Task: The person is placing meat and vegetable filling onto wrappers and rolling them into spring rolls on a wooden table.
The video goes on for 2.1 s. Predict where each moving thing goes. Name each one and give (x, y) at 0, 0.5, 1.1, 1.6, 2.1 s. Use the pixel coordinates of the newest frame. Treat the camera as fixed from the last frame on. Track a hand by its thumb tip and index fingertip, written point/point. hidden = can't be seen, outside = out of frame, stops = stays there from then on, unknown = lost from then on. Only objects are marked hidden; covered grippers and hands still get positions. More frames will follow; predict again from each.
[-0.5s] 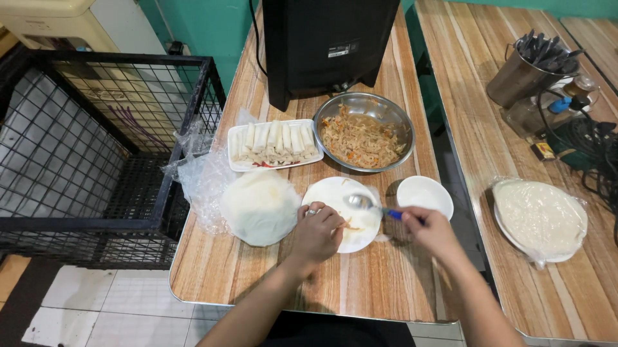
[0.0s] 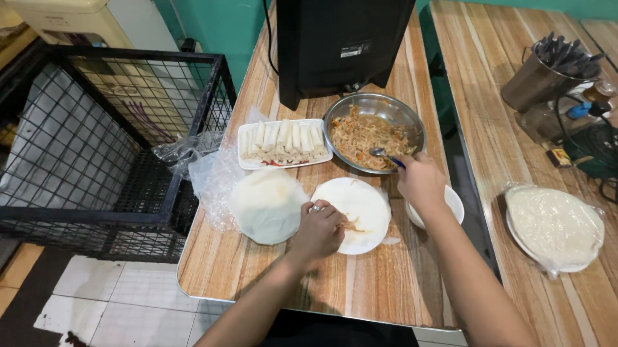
right hand: (400, 171)/(398, 162) (355, 183)/(350, 180) (352, 204)/(350, 199) (352, 229)/(350, 223) (363, 231)/(359, 228)

